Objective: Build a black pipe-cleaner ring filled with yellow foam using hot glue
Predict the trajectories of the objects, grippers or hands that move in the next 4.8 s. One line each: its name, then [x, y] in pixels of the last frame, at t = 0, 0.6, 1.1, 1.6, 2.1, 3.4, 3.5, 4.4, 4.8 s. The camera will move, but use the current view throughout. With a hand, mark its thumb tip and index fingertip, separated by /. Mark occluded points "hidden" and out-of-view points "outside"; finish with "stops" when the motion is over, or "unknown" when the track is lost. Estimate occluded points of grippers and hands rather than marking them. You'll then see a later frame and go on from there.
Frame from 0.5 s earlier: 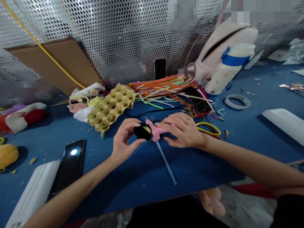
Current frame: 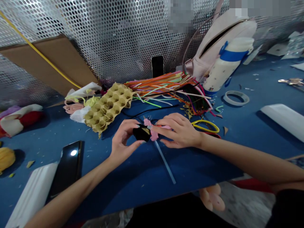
black pipe-cleaner ring with yellow filling: [142, 133] [142, 134] [143, 137] [144, 138] [144, 138] [143, 137] [145, 140] stops
left hand: [144, 141]/[138, 127] [145, 142]/[139, 128] [144, 145]/[139, 133] [144, 146]/[140, 134] [145, 145]/[144, 139] [143, 146]/[138, 130] [145, 149]/[141, 133] stops
right hand: [160, 139]/[150, 128] [160, 139]/[151, 128] [162, 140]/[152, 132] [163, 140]/[152, 134] [163, 139]/[153, 134] [163, 140]/[157, 141] [164, 140]/[159, 142] [164, 144]/[159, 145] [164, 144]/[160, 145]

